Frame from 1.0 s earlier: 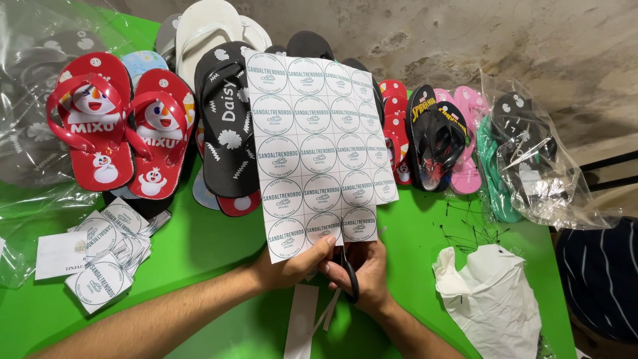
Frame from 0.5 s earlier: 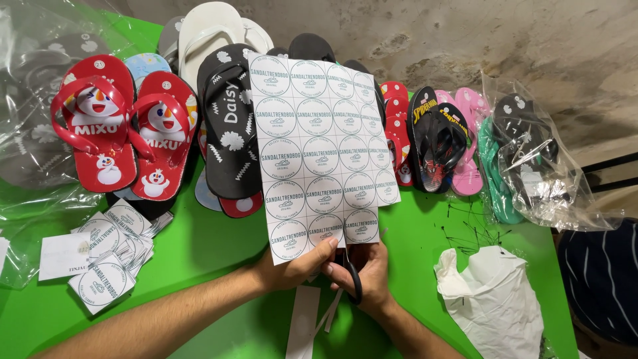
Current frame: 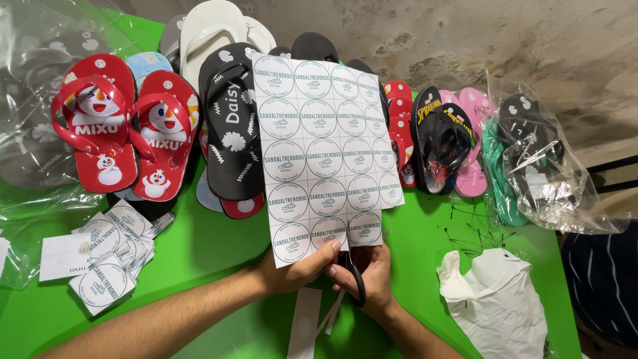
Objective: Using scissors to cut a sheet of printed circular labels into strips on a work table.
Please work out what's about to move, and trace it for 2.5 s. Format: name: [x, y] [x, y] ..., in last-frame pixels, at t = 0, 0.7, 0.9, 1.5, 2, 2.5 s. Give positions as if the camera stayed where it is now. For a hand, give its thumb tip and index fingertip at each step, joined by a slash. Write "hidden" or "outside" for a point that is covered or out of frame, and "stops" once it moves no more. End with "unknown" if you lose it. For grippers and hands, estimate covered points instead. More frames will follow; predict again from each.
left hand: [338, 241]/[329, 261] [337, 240]/[342, 247] [337, 240]/[347, 235] [337, 241]/[348, 224] [334, 242]/[321, 269] [335, 242]/[321, 268]

